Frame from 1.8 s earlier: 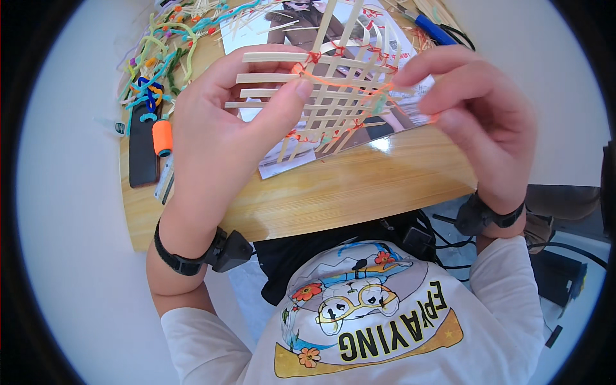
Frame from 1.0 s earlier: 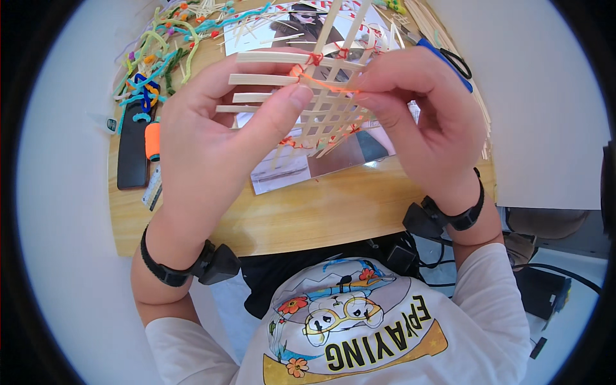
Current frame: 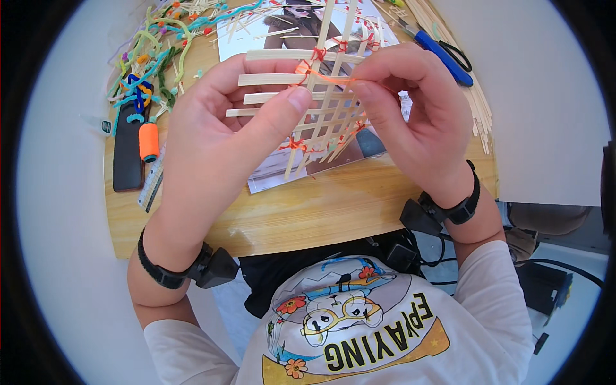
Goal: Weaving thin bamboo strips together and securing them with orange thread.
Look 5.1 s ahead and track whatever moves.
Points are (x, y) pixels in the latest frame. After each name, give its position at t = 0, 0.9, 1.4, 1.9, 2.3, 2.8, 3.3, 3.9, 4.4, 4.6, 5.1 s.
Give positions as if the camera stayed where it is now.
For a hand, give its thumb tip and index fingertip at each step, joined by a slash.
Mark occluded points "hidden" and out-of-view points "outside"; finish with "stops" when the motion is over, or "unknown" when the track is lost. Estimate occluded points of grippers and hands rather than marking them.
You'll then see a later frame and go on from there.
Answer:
woven bamboo lattice: (325, 94) (323, 83) (316, 71) (315, 68) (311, 67) (312, 67) (310, 70) (279, 33) (293, 39) (287, 43) (284, 41)
orange thread strand: (332, 79) (330, 76) (322, 73) (321, 77) (310, 78) (309, 77) (304, 76) (305, 87) (316, 115) (308, 109) (298, 101)
left hand: (306, 97)/(292, 69) (299, 101)/(284, 66) (292, 96)/(280, 62) (288, 96)/(277, 67) (289, 95)/(280, 68) (292, 94)/(283, 70) (291, 96)/(286, 76) (254, 101)/(283, 80) (279, 97)/(286, 65) (278, 97)/(286, 81) (268, 85)/(271, 82)
right hand: (362, 90)/(364, 74) (353, 94)/(360, 80) (335, 91)/(346, 84) (330, 95)/(349, 87) (325, 90)/(351, 82) (328, 94)/(332, 79) (327, 96)/(326, 83) (342, 80)/(311, 94) (323, 82)/(327, 89) (317, 101)/(321, 93) (312, 107)/(319, 99)

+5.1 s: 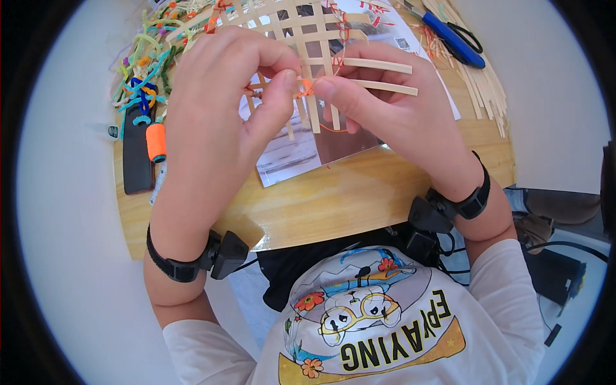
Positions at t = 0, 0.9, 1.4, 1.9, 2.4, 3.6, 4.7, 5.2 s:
woven bamboo lattice: (287, 29) (291, 13) (288, 4) outside outside (324, 17) (314, 1) (318, 21)
orange thread strand: (306, 89) (291, 192) (340, 151) (338, 135) (318, 69) (431, 66) (514, 50) (363, 106)
left hand: (274, 74)/(276, 71) outside (343, 279)/(340, 259) (312, 45)/(313, 35) (281, 40)/(279, 32) (372, 114)/(310, 24) (282, 52)/(305, 24) (298, 71)/(321, 40)
right hand: (322, 94)/(328, 86) (336, 42)/(327, 55) (348, 34)/(336, 53) (343, 40)/(319, 33) (318, 108)/(304, 128) (440, 21)/(385, 26) (523, 82)/(450, 55) (381, 233)/(355, 187)

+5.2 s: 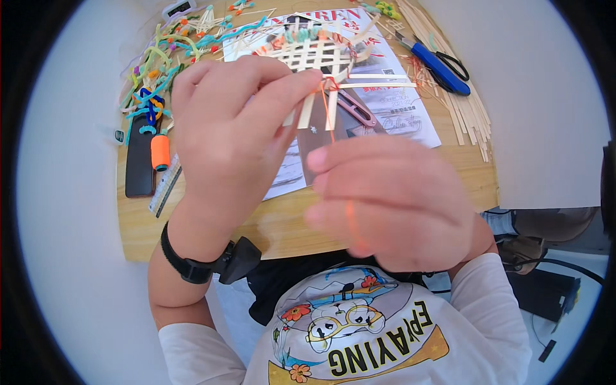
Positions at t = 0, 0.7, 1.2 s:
woven bamboo lattice: (306, 58) (340, 103) (329, 119)
orange thread strand: (332, 135) (392, 97) (399, 79)
left hand: (288, 101)/(307, 76) (314, 105)/(310, 76) (307, 97)/(300, 90)
right hand: (344, 237)/(325, 200) (413, 149)/(383, 126) (401, 82)/(387, 65)

